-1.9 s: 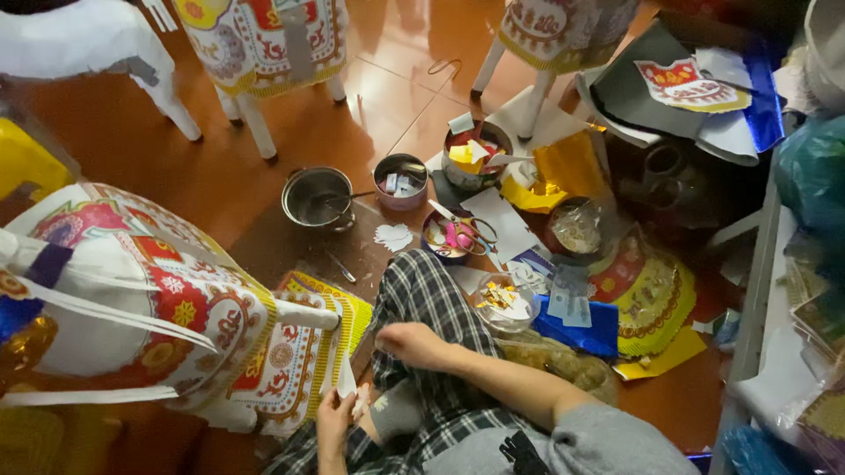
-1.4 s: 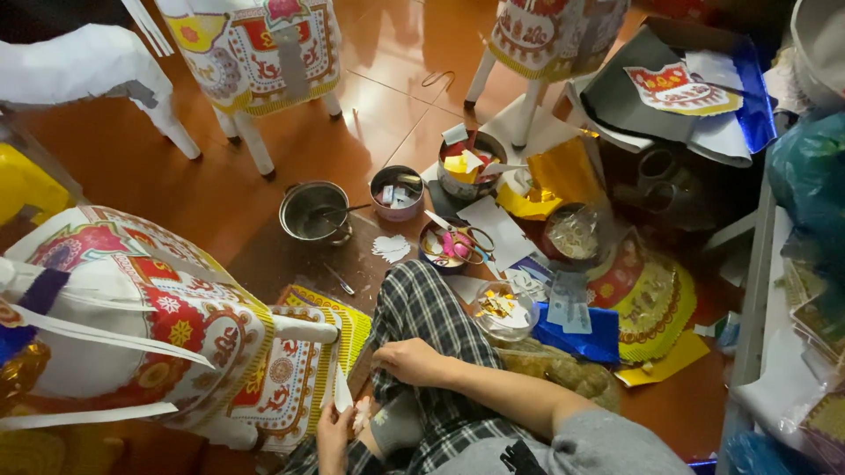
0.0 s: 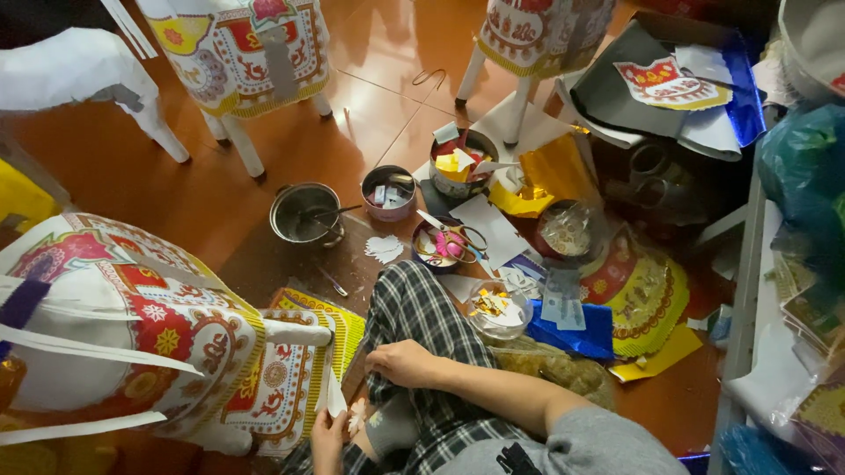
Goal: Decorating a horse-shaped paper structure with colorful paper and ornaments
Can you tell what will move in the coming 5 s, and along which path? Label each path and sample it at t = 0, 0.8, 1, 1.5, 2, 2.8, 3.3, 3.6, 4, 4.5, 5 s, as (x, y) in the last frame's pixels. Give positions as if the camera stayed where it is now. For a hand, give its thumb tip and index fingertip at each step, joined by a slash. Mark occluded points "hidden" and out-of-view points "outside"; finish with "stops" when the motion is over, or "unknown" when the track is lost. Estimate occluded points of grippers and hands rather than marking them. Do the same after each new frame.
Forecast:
white pointed paper ear: (335, 396) (336, 397) (335, 397) (333, 397) (330, 396) (350, 399) (357, 400) (359, 400) (348, 397) (319, 405) (324, 408)
left hand: (345, 408)/(343, 401) (346, 407)/(344, 404) (344, 409)/(342, 407) (343, 410)/(341, 403) (342, 410)/(343, 405) (362, 417)/(360, 399) (363, 417)/(364, 397) (365, 418)/(368, 404) (358, 413)/(354, 398) (332, 419)/(325, 408) (334, 420)/(332, 408)
right hand: (373, 367)/(369, 369) (375, 367)/(372, 366) (376, 367)/(372, 367) (376, 367)/(374, 364) (374, 370)/(375, 367) (360, 395)/(364, 388) (365, 397)/(370, 389) (368, 400)/(359, 392) (366, 393)/(362, 388) (348, 391)/(334, 376) (349, 402)/(341, 398)

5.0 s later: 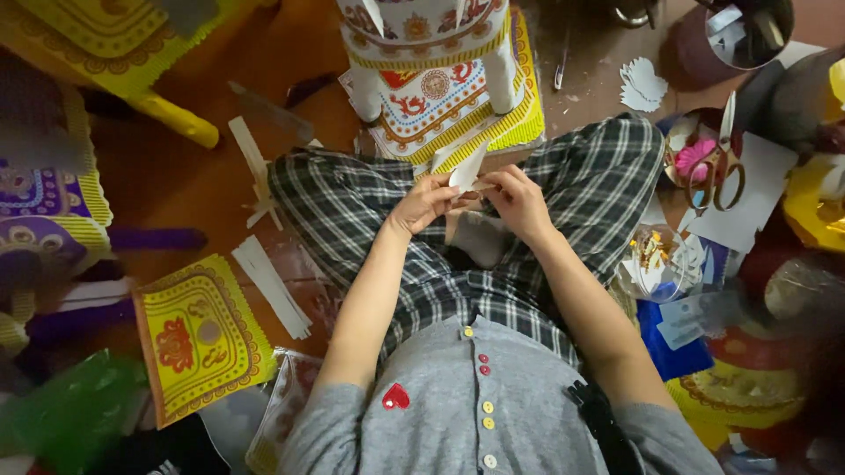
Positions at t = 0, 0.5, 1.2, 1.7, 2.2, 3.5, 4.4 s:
white pointed paper ear: (466, 172) (476, 169) (473, 174) (480, 179) (479, 179) (481, 183) (494, 168)
left hand: (464, 190)/(470, 178) (480, 194)/(477, 169) (470, 172)/(468, 170) (474, 180)/(476, 183) (473, 183)/(476, 184) (470, 184)/(477, 181) (482, 209)/(498, 192)
right hand: (483, 188)/(482, 179) (476, 181)/(482, 174) (483, 177)/(498, 159) (476, 175)/(495, 135) (480, 174)/(498, 136) (501, 167)/(512, 135) (521, 165)/(523, 145)

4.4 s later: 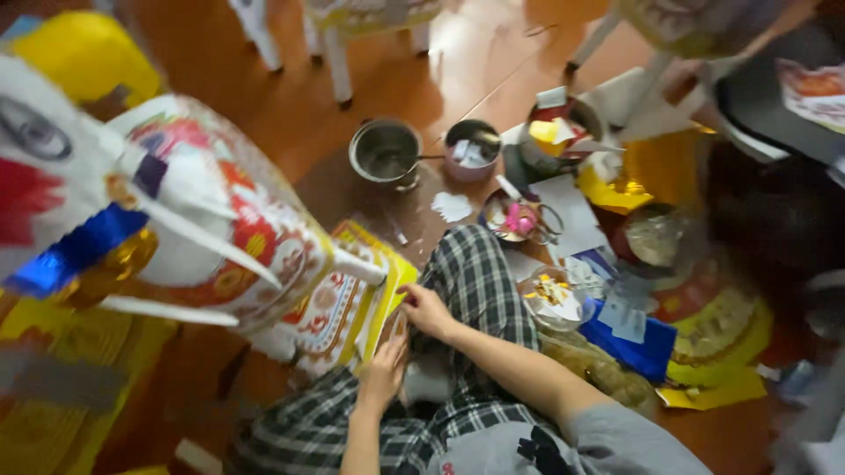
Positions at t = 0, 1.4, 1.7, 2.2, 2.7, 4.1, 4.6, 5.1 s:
white pointed paper ear: (389, 323) (356, 328) (362, 326) (363, 329) (358, 329) (356, 327) (351, 331) (327, 369)
white pointed paper ear: hidden (339, 331) (346, 328) (348, 329) (344, 331) (340, 334) (336, 340) (314, 382)
thin glue stick: hidden hidden hidden hidden hidden (385, 197) (383, 185) (395, 261)
left hand: (404, 357)/(405, 337) (356, 347)/(352, 329) (366, 349)/(364, 343) (370, 342)/(366, 343) (367, 343)/(365, 344) (365, 346)/(364, 343) (361, 350)/(361, 346) (346, 382)/(345, 382)
right hand: (405, 307)/(396, 294) (398, 302)/(404, 307) (397, 303)/(401, 308) (395, 306)/(397, 310) (400, 228)/(395, 223) (401, 217)/(396, 213) (400, 210)/(398, 203) (404, 274)/(394, 272)

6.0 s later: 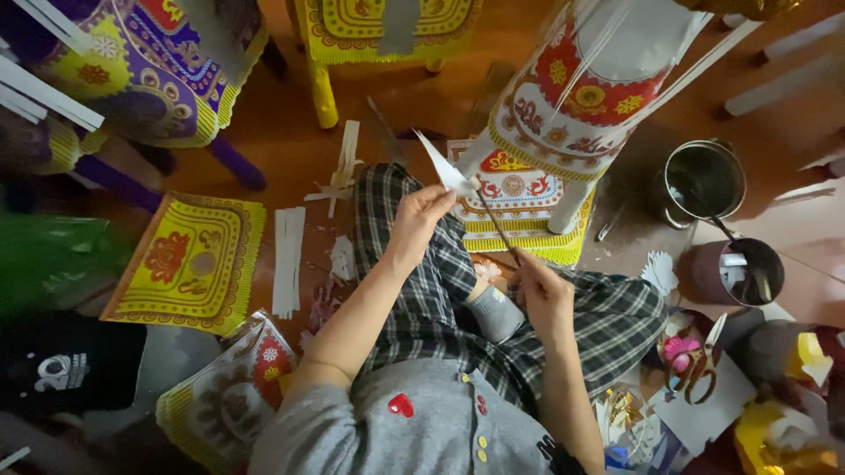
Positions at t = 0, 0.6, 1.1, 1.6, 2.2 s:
white pointed paper ear: (442, 165) (446, 173) (445, 176) (448, 179) (461, 179)
left hand: (456, 193)/(465, 199) (446, 194)/(451, 205) (434, 201)/(430, 214) (436, 197)/(435, 212) (450, 199)/(445, 218)

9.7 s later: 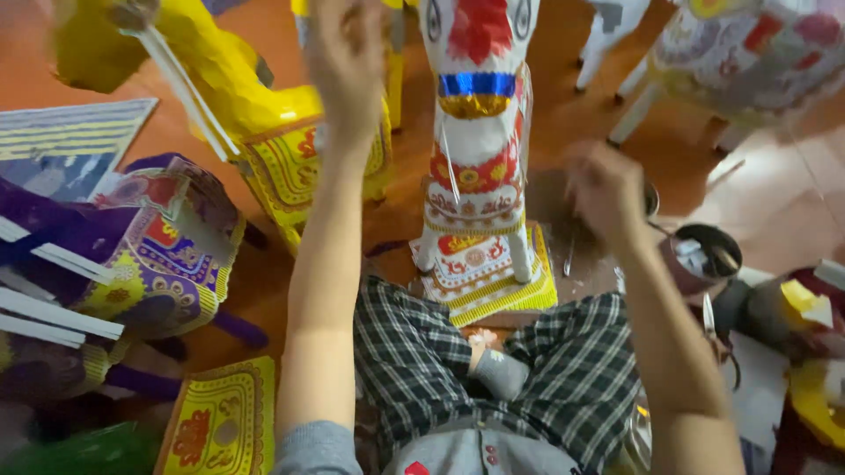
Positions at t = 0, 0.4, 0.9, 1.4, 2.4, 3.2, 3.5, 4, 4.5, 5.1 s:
thin glue stick: hidden hidden hidden hidden hidden (588, 228) (550, 252) (488, 285) (487, 292) hidden
pale pink paper flower: (483, 340) (483, 340) (483, 340) (481, 345) (490, 319) (478, 294) (463, 258) (458, 258) (460, 263) (486, 247)
left hand: (369, 8)/outside (471, 315)/(475, 310) (485, 329)/(490, 323) (469, 326)/(477, 325) (487, 317)/(484, 315) (476, 293)/(474, 292) (452, 264)/(450, 263) (446, 260)/(451, 267) (447, 261)/(451, 266) (473, 241)/(480, 245)
right hand: (573, 159)/(563, 165) (515, 328)/(513, 316) (639, 301)/(637, 304) (605, 294)/(613, 311) (606, 225)/(616, 222) (590, 249)/(586, 249) (567, 291)/(561, 284) (522, 325)/(512, 308) (530, 331)/(519, 316) (577, 295)/(572, 286)

